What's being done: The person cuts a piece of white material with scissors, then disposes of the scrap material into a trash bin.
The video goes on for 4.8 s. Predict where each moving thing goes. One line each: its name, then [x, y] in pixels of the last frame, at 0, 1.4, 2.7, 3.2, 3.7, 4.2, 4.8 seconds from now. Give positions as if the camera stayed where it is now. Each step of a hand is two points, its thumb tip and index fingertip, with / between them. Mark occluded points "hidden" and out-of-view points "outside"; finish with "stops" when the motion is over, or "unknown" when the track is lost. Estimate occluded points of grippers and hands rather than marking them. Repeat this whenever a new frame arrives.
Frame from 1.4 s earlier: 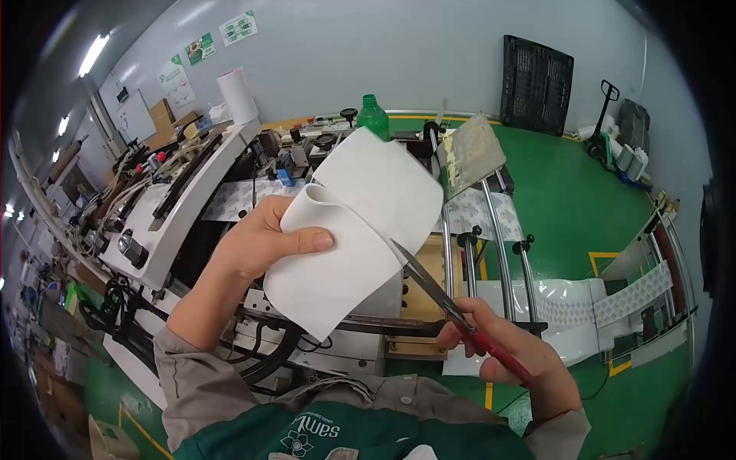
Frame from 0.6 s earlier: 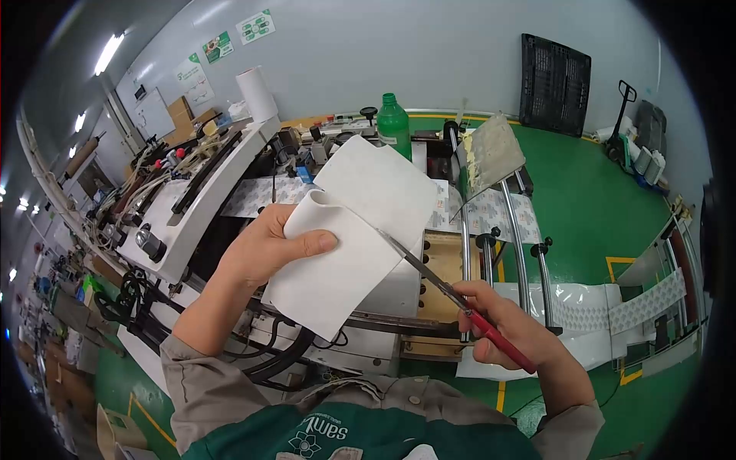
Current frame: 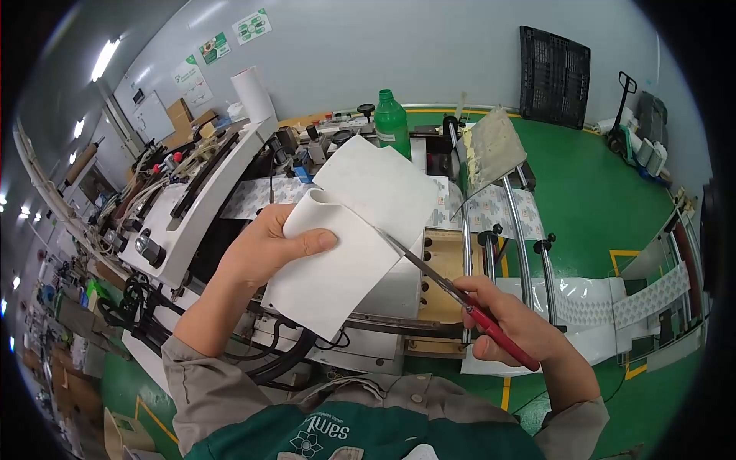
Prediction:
red-handled scissors: [469, 306] [444, 296] [417, 274] [419, 280] [396, 313] [392, 298] [388, 279]
large L-shaped white sheet: [333, 270] [333, 284] [338, 291] [340, 297] [318, 244] [319, 271] [340, 417]
small notched white sheet piece: [382, 190] [377, 204] hidden hidden hidden hidden [314, 256]
left hand: [334, 238]/[339, 231] [339, 259]/[345, 245] [345, 256]/[354, 253] [343, 259]/[354, 251] [264, 198]/[292, 188] [263, 223]/[301, 208] [239, 365]/[360, 373]
right hand: [463, 356]/[458, 291] [437, 348]/[437, 286] [416, 286]/[411, 270] [395, 276]/[392, 272] [388, 304]/[384, 286] [469, 196]/[405, 210] outside/[382, 422]

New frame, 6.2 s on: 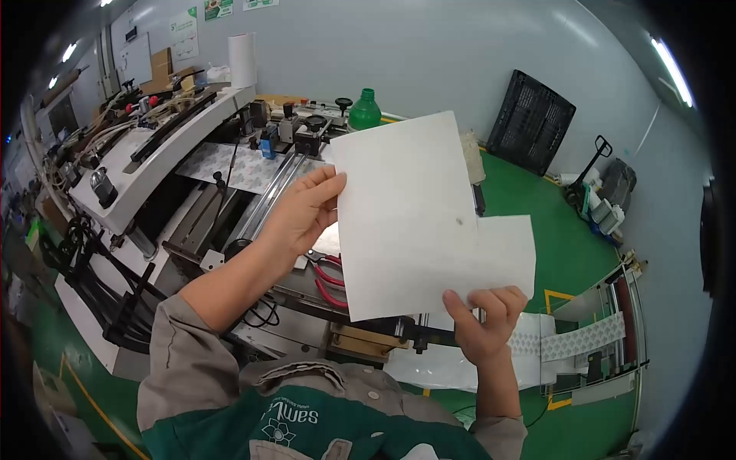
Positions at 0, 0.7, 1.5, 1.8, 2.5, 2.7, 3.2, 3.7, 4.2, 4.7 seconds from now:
large L-shaped white sheet: [414, 230] [517, 184] [483, 145] [475, 146] [461, 148] [462, 146] [463, 149] [464, 153] [450, 158] [456, 166]
left hand: [341, 174]/[350, 170] [438, 91]/[429, 72] [437, 121]/[437, 120] [430, 127]/[430, 126] [424, 131]/[425, 131] [425, 133]/[426, 133] [425, 138]/[427, 138] [427, 147]/[431, 145] [426, 145]/[429, 147] [422, 137]/[428, 136]
right hand: [458, 305]/[449, 297] [507, 229]/[509, 226] [467, 168]/[484, 160] [464, 167]/[477, 165] [459, 171]/[465, 181] [459, 166]/[463, 180] [455, 168]/[462, 180] [451, 165]/[458, 173] [440, 169]/[449, 167] [469, 178]/[470, 183]

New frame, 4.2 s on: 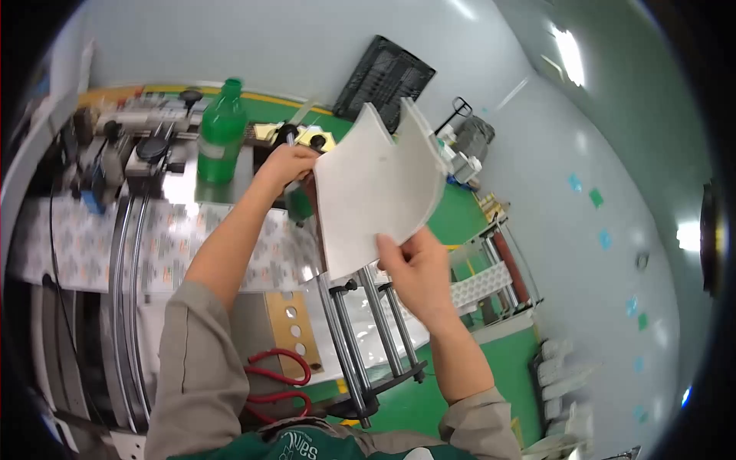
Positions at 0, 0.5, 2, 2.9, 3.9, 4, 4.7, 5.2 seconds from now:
large L-shaped white sheet: [368, 195] [385, 213] [392, 120] [357, 223] [357, 206] [357, 205] [354, 206] [350, 201]
left hand: [318, 162]/[321, 163] [317, 156]/[324, 153] [367, 75]/[355, 73] [280, 140]/[298, 135] [314, 153]/[317, 146] [314, 154]/[318, 147] [312, 154]/[316, 149] [308, 148]/[313, 141]
right hand: [380, 239]/[386, 227] [427, 254]/[421, 253] [487, 166]/[479, 146] [414, 231]/[410, 207] [399, 166]/[398, 154] [398, 161]/[397, 151] [396, 157]/[392, 150] [393, 151]/[391, 147]

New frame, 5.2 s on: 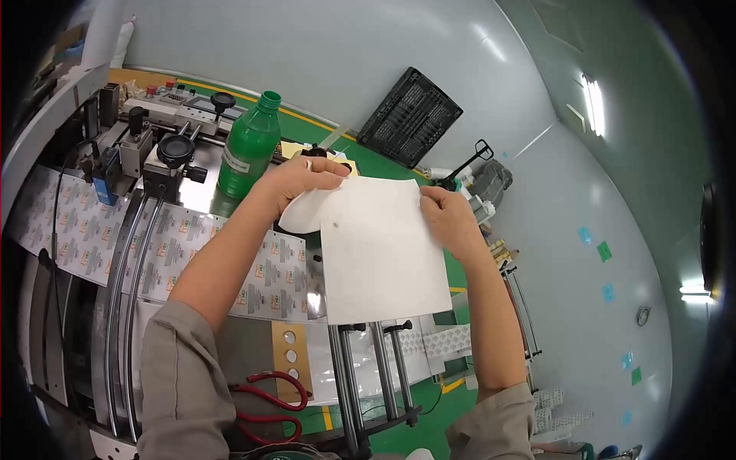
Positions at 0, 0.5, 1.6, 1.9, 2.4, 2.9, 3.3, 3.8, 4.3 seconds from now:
left hand: [340, 182]/[345, 174] [341, 184]/[346, 177] [335, 190]/[338, 187] [335, 197]/[337, 192] [335, 201]/[335, 199] stops

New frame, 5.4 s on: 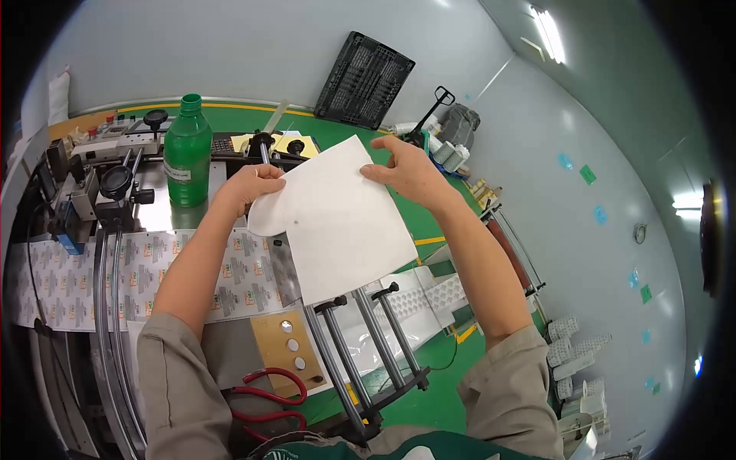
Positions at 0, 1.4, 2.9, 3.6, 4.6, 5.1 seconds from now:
left hand: [285, 183]/[283, 181] [283, 185]/[283, 181] [270, 193]/[266, 182] [271, 196]/[269, 190] [348, 218]/[344, 180] [371, 171]/[365, 145]
right hand: [366, 171]/[380, 146] [403, 217]/[406, 189] [299, 257]/[285, 223] [338, 150]/[342, 130] [371, 175]/[376, 166] [389, 167]/[359, 183]

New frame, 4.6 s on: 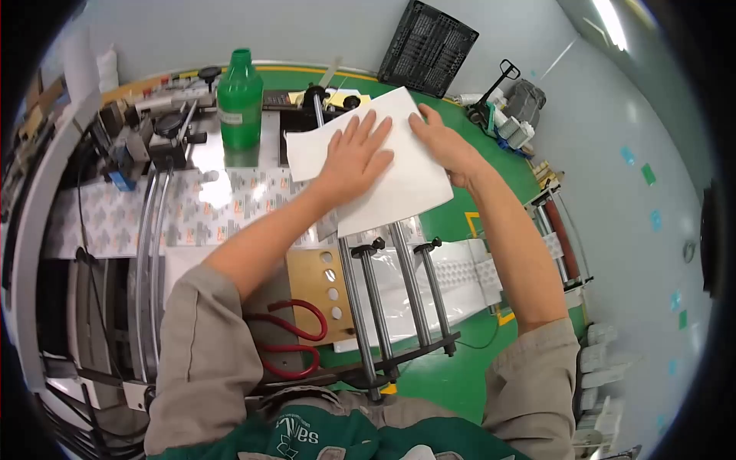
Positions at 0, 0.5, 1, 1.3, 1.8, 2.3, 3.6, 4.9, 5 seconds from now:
red-handled scissors: [276, 333] [276, 333] [276, 333] [276, 333] [276, 333] [276, 333] [307, 333] [313, 231] [302, 222]
large L-shaped white sheet: [377, 167] [374, 165] [375, 163] [378, 162] [376, 162] [376, 158] [374, 157] [370, 155] [366, 155]
left hand: [388, 157]/[386, 122] [414, 115]/[409, 92] [400, 142]/[391, 111] [359, 133]/[342, 113] [372, 215]/[350, 175] [313, 150]/[295, 134] [304, 163]/[307, 148] [294, 157]/[302, 147] [296, 158]/[302, 149]
right hand: [410, 115]/[420, 112] [428, 109]/[401, 126] [437, 105]/[405, 125] [438, 102]/[403, 127] [433, 101]/[399, 123] [455, 104]/[428, 115] [331, 393]/[322, 332] [324, 210]/[330, 258] [308, 198]/[322, 250]

